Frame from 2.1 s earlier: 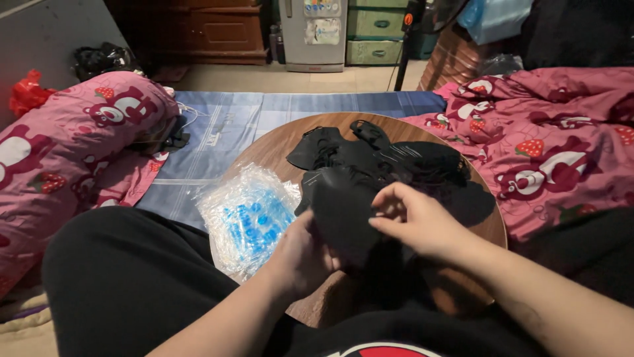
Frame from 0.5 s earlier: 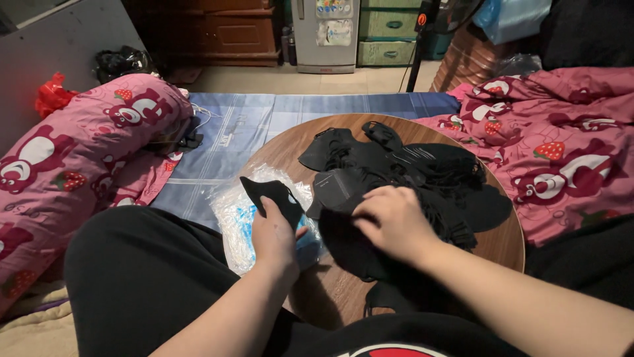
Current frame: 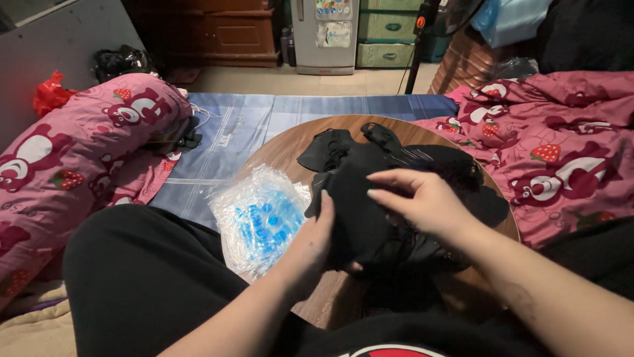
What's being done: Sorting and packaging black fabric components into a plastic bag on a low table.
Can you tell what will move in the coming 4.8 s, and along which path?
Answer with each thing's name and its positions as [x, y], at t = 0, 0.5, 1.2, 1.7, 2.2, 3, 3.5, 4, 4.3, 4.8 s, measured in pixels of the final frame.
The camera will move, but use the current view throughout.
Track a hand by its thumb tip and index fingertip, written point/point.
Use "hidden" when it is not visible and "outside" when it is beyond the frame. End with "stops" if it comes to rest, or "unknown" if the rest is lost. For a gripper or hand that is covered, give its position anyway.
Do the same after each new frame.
stack of black face masks: [327, 213] [347, 224] [350, 227] [347, 227] [294, 195] [294, 195] [292, 196] [302, 195] [321, 200] [333, 217]
black face mask: hidden hidden hidden hidden [355, 239] [355, 239] [356, 226] [390, 147] [363, 193] [360, 212]
left hand: [324, 190]/[356, 218] [345, 205]/[367, 227] [349, 212]/[364, 233] [338, 202]/[361, 232] [281, 180]/[304, 202] [280, 181]/[298, 198] [276, 182]/[294, 199] [287, 185]/[312, 206] [320, 195]/[349, 219] [337, 202]/[358, 231]
right hand: [377, 198]/[372, 182] [371, 211]/[362, 194] [370, 216]/[360, 200] [369, 220]/[358, 201] [365, 223]/[367, 205] [365, 249]/[365, 214] [369, 248]/[375, 226] [409, 160]/[414, 151] [391, 186]/[387, 176] [379, 202]/[374, 188]

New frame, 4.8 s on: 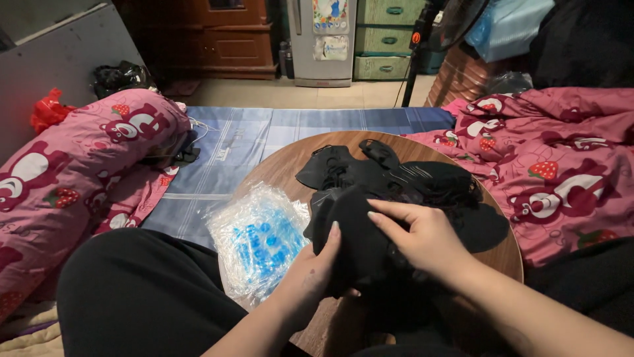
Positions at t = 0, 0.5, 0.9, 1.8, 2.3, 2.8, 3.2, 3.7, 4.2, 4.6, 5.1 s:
stack of black face masks: [332, 238] [353, 252] [353, 255] [350, 251] [273, 226] [288, 225] [305, 224] [347, 243] [349, 250] [350, 252] [355, 260]
black face mask: hidden hidden hidden hidden [357, 257] [358, 252] [375, 221] [364, 245] hidden hidden hidden
left hand: [335, 224]/[357, 252] [347, 233]/[360, 265] [348, 236]/[357, 262] [354, 255]/[356, 285] [260, 210]/[274, 235] [273, 207]/[285, 234] [294, 208]/[312, 231] [343, 228]/[368, 250] [355, 241]/[367, 259] [357, 243]/[366, 269] [351, 265]/[359, 272]
right hand: [378, 223]/[372, 207] [369, 237]/[360, 220] [369, 240]/[360, 225] [361, 254]/[354, 212] [371, 275]/[365, 239] [374, 281]/[365, 245] [389, 207]/[388, 204] [372, 229]/[366, 214] [370, 234]/[361, 220] [370, 237]/[363, 222] [359, 240]/[361, 211]

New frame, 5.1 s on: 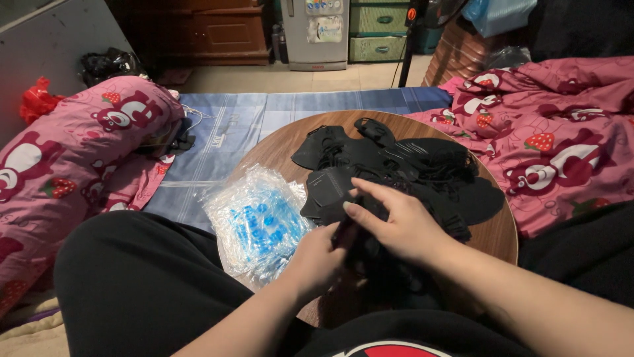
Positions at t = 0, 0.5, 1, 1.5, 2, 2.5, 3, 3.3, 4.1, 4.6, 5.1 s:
stack of black face masks: [349, 234] [352, 224] [308, 197] [279, 194] [280, 196] [304, 203] [324, 215] [344, 223] [344, 227] [354, 216] [353, 218]
black face mask: hidden hidden [351, 239] [351, 239] [349, 223] [364, 193] [354, 214] hidden hidden hidden hidden
left hand: [345, 238]/[353, 245] [347, 243]/[343, 235] [292, 185]/[312, 210] [259, 182]/[278, 203] [261, 183]/[278, 203] [294, 179]/[311, 205] [338, 188]/[350, 220] [342, 207]/[358, 234] [347, 214]/[352, 242] [346, 237]/[348, 230] [346, 242]/[347, 225]
right hand: [353, 214]/[354, 186] [339, 221]/[346, 198] [357, 217]/[354, 202] [366, 253]/[353, 214] [362, 242]/[360, 223] [380, 176]/[384, 167] [366, 203]/[360, 184] [363, 209]/[354, 190] [362, 208]/[357, 190] [339, 211]/[346, 187] [340, 216]/[344, 192]

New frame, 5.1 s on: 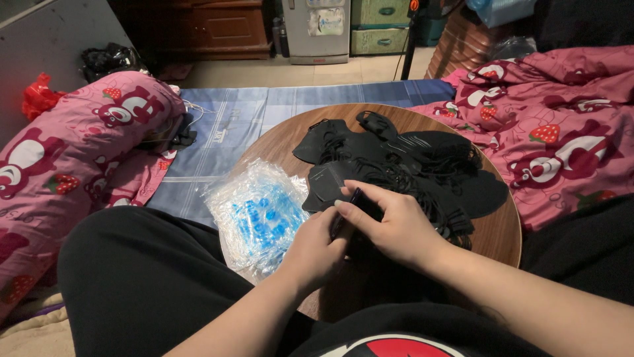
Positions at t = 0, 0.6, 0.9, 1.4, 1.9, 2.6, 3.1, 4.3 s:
stack of black face masks: [353, 210] [342, 206] [294, 186] [282, 191] [283, 191] [317, 201] [341, 216] [338, 222]
black face mask: hidden hidden [354, 231] [354, 231] [351, 215] [351, 200] hidden hidden
left hand: [345, 235]/[347, 218] [339, 202]/[342, 220] [281, 174]/[301, 195] [265, 176]/[283, 198] [266, 176]/[282, 197] [316, 165]/[343, 201] [339, 197]/[357, 212] [351, 232]/[350, 248]
right hand: [339, 208]/[344, 184] [355, 212]/[353, 190] [366, 214]/[365, 184] [363, 243]/[346, 216] [362, 231]/[359, 216] [361, 186]/[356, 172] [357, 196]/[346, 182] [333, 218]/[322, 188]

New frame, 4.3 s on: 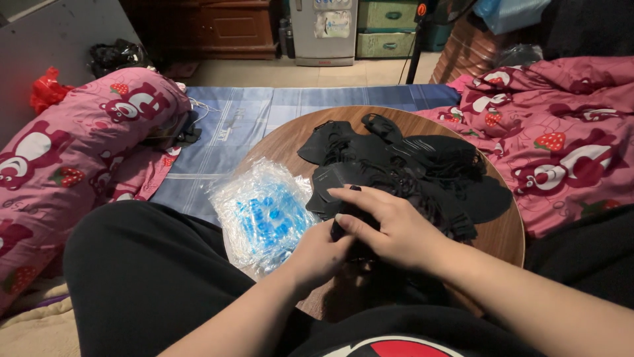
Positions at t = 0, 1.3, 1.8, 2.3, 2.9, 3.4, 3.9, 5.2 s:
stack of black face masks: [345, 223] [354, 214] [354, 215] [316, 195] [304, 192] [298, 193] [310, 198] [332, 209]
black face mask: [403, 289] [403, 289] [403, 289] [403, 289] [405, 291] [369, 205] [367, 188] [360, 209]
left hand: [357, 233]/[355, 249] [348, 245]/[351, 233] [352, 241]/[354, 232] [309, 177]/[328, 204] [297, 185]/[319, 203] [290, 175]/[301, 197] [308, 179]/[318, 202] [336, 186]/[363, 204]
right hand: [340, 219]/[330, 188] [338, 216]/[341, 187] [338, 218]/[341, 189] [390, 209]/[388, 186] [393, 283]/[383, 278] [387, 181]/[393, 184] [391, 173]/[425, 128] [373, 196]/[379, 214]

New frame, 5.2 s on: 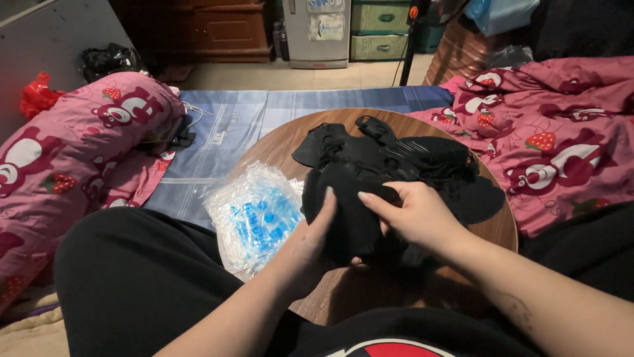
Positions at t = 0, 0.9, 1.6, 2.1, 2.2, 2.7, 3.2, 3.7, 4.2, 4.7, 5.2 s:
stack of black face masks: [327, 213] [350, 221] [333, 209] [344, 219] [345, 217] [316, 202] [324, 202] [330, 207] stops
black face mask: hidden hidden [409, 265] [409, 265] [409, 265] [409, 265] [408, 266] [405, 247] [407, 244] [402, 245] [381, 243]
left hand: [331, 190]/[358, 207] [348, 205]/[368, 224] [330, 199]/[345, 214] [356, 241]/[355, 255] [357, 233]/[356, 252] [311, 186]/[327, 218] [315, 191]/[328, 220] [321, 198]/[335, 227] stops
right hand: [368, 199]/[374, 217] [367, 208]/[376, 229] [388, 184]/[385, 179] [354, 222]/[346, 184] [358, 223]/[351, 186] [423, 244]/[429, 234] [404, 268]/[410, 254] [401, 275]/[405, 276] [402, 271]/[407, 272] [394, 274]/[398, 274] [392, 242]/[393, 226]

